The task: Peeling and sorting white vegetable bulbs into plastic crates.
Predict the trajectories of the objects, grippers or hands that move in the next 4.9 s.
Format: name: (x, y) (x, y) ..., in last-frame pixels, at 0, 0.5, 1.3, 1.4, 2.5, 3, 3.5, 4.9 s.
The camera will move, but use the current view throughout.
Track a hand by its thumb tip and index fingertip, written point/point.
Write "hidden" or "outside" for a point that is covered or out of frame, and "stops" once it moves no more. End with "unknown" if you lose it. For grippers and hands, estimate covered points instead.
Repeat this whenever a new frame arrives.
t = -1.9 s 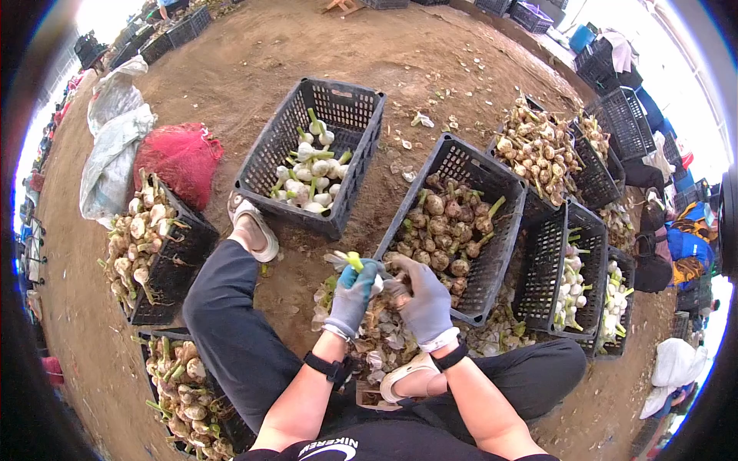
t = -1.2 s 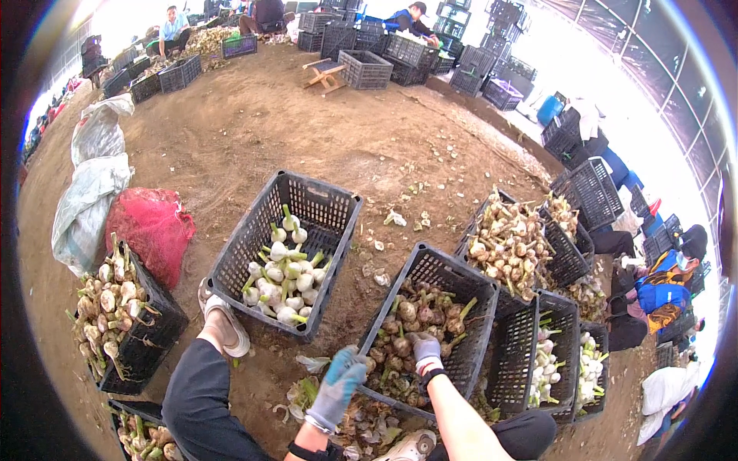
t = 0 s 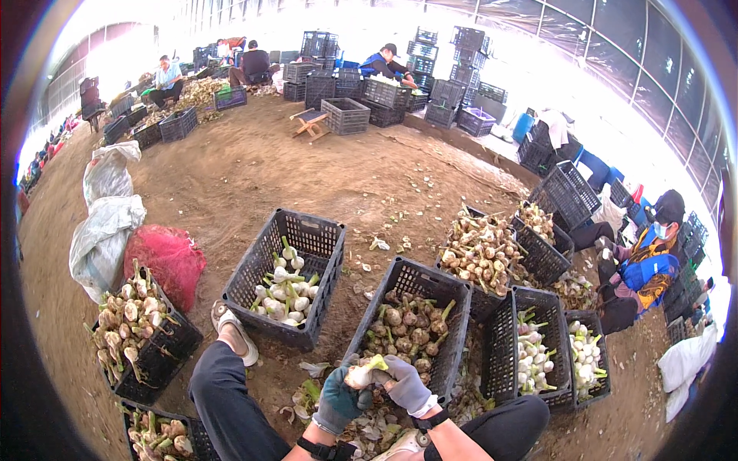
garlic bulb with green stem: (360, 376) (349, 375) (343, 371) (339, 370) (324, 361) hidden hidden hidden
garlic bulb with green stem: hidden hidden hidden hidden hidden hidden (407, 318) (368, 378)
left hand: (341, 368)/(362, 364) (368, 387)/(350, 364) (343, 365)/(350, 360) (342, 364)/(351, 360) (311, 353)/(321, 347) (297, 328)/(309, 323) (338, 342)/(340, 333) (351, 365)/(375, 377)
right hand: (372, 375)/(371, 363) (379, 383)/(369, 368) (365, 382)/(366, 375) (367, 378)/(368, 371) (352, 406)/(349, 397) (395, 333)/(400, 320) (405, 321)/(410, 322) (388, 380)/(381, 365)

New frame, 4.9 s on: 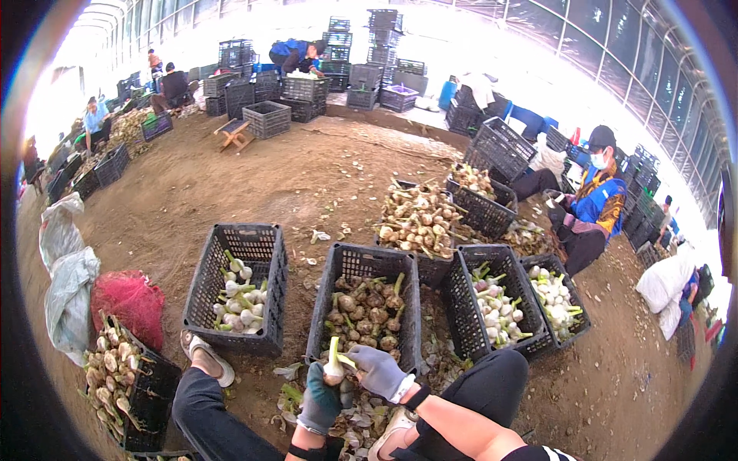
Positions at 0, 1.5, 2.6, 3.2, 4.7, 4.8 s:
garlic bulb with green stem: (333, 371) (307, 366) (280, 340) hidden hidden hidden
large garlic bulb with green stem: hidden hidden hidden (364, 321) (318, 362) (316, 364)
left hand: (314, 362)/(340, 368) (289, 358)/(300, 343) (262, 338)/(278, 332) (310, 345)/(307, 333) (327, 365)/(316, 353) (333, 367)/(314, 354)
right hand: (353, 369)/(342, 356) (341, 397)/(335, 377) (346, 349)/(349, 346) (375, 317)/(374, 314) (342, 362)/(335, 346) (343, 362)/(336, 348)

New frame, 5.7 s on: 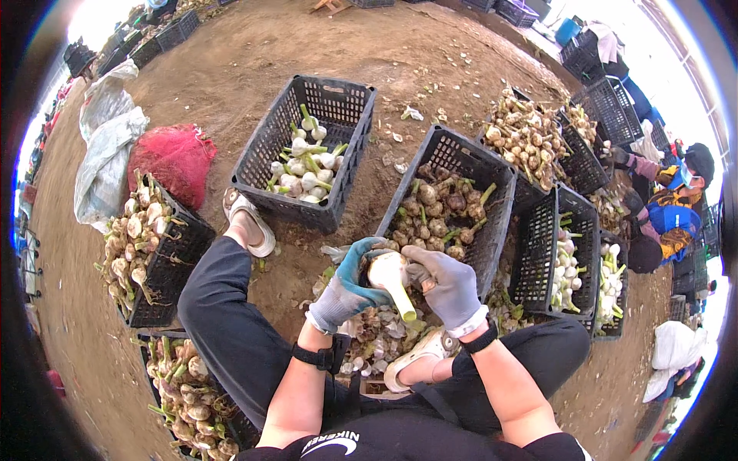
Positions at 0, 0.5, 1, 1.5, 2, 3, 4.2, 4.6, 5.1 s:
large garlic bulb with green stem: (389, 272) (390, 271) (382, 270) (369, 265) (306, 191) (299, 189) stops
small garlic bulb with green stem: hidden hidden hidden hidden hidden (399, 248) (381, 268) (370, 279) (396, 283)
left hand: (394, 296)/(381, 240) (389, 289)/(385, 244) (378, 258)/(384, 243) (345, 243)/(373, 229) (312, 202)/(329, 196) (401, 265)/(387, 235) (392, 258)/(384, 243) (369, 260)/(364, 231) (389, 259)/(384, 241)
right hand: (424, 275)/(413, 252) (418, 269)/(417, 261) (403, 277)/(406, 273) (390, 274)/(389, 265) (423, 250)/(420, 246) (405, 235)/(402, 236) (390, 279)/(388, 264) (419, 270)/(413, 259) (380, 293)/(391, 262)

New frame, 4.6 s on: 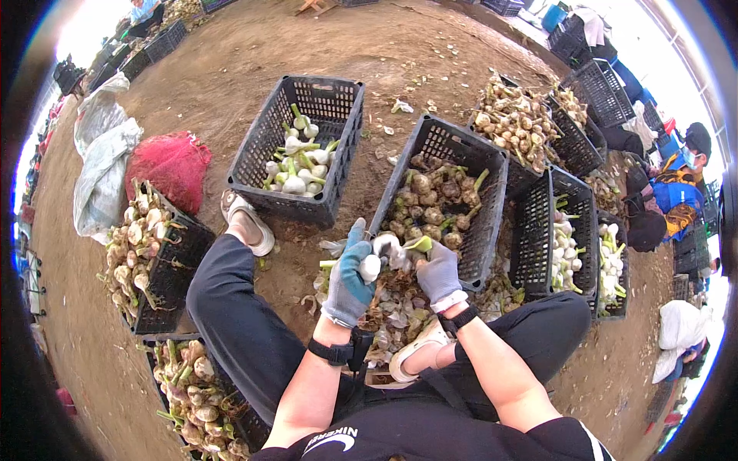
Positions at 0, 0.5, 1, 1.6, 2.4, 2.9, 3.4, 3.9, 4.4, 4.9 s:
small garlic bulb with green stem: (368, 267) (394, 270) hidden hidden hidden hidden hidden hidden hidden hidden
garlic bulb with long green stem: hidden hidden hidden (432, 223) (399, 260) (392, 267) (395, 265) (383, 272) (391, 289) (399, 296)
left hand: (365, 248)/(359, 221) (386, 246)/(379, 230) (377, 238)/(378, 229) (379, 242)/(382, 233) (409, 276)/(391, 241) (365, 246)/(397, 248) (413, 273)/(385, 245) (391, 289)/(391, 251) (402, 302)/(397, 263) (401, 312)/(403, 259)
right hand: (417, 256)/(410, 246) (379, 281)/(388, 250) (519, 216)/(515, 216) (425, 225)/(429, 213) (410, 259)/(408, 250) (406, 266)/(406, 250) (422, 268)/(422, 258) (405, 290)/(407, 286) (408, 285)/(403, 277) (413, 279)/(413, 274)

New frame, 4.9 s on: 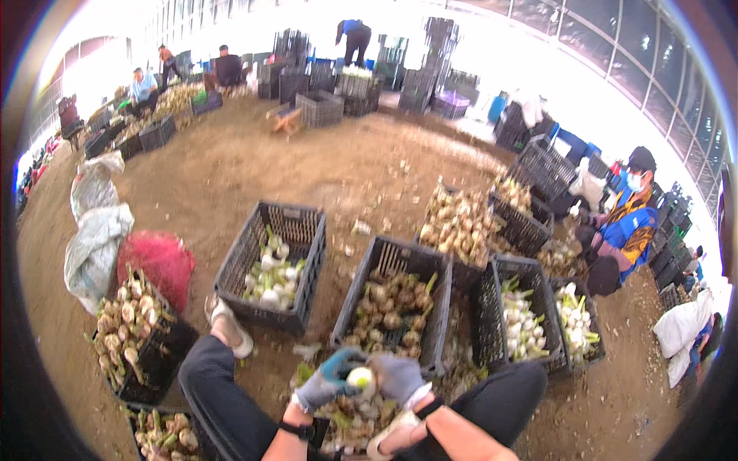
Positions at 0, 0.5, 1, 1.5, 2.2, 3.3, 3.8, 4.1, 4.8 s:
garlic bulb with long green stem: (360, 379) (350, 353) (352, 362) (345, 355) (275, 278) hidden hidden hidden hidden
garlic bulb with green stem: hidden hidden hidden hidden hidden (361, 348) (357, 349) (352, 348) (342, 349)
left hand: (362, 389)/(361, 351) (347, 355)/(342, 343) (334, 349)/(341, 342) (323, 349)/(331, 340) (316, 326)/(320, 320) (374, 359)/(349, 331) (355, 346)/(355, 337) (363, 350)/(358, 343) (355, 364)/(335, 335)
right hand: (372, 367)/(372, 364) (367, 355)/(373, 349) (376, 370)/(382, 369) (353, 365)/(354, 364) (385, 318)/(389, 315) (370, 344)/(378, 344) (372, 348)/(371, 341) (379, 354)/(369, 341) (371, 362)/(367, 342)

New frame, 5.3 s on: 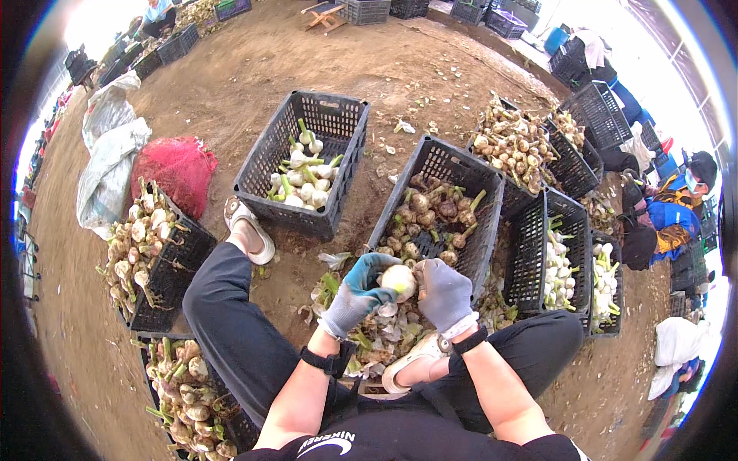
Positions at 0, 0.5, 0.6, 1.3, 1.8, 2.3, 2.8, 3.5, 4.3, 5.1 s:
garlic bulb with green stem: (398, 282) (394, 277) (390, 277) (377, 274) (377, 267) hidden hidden hidden hidden hidden
garlic bulb with thick green stem: hidden hidden hidden hidden hidden hidden (424, 232) (389, 273) (394, 271) (379, 269)
left hand: (397, 295)/(391, 261) (401, 284)/(396, 263) (397, 278)/(395, 264) (361, 256)/(374, 232) (360, 253)/(369, 244) (346, 238)/(352, 228) (395, 252)/(388, 235) (406, 280)/(388, 257) (403, 282)/(393, 257) (381, 275)/(382, 253)
right hand: (421, 276)/(421, 272) (413, 283)/(418, 279) (411, 285)/(414, 280) (397, 292)/(383, 283) (417, 263)/(414, 255) (442, 259)/(444, 260) (426, 223)/(415, 224) (440, 244)/(434, 236) (408, 268)/(402, 263) (402, 293)/(402, 282)

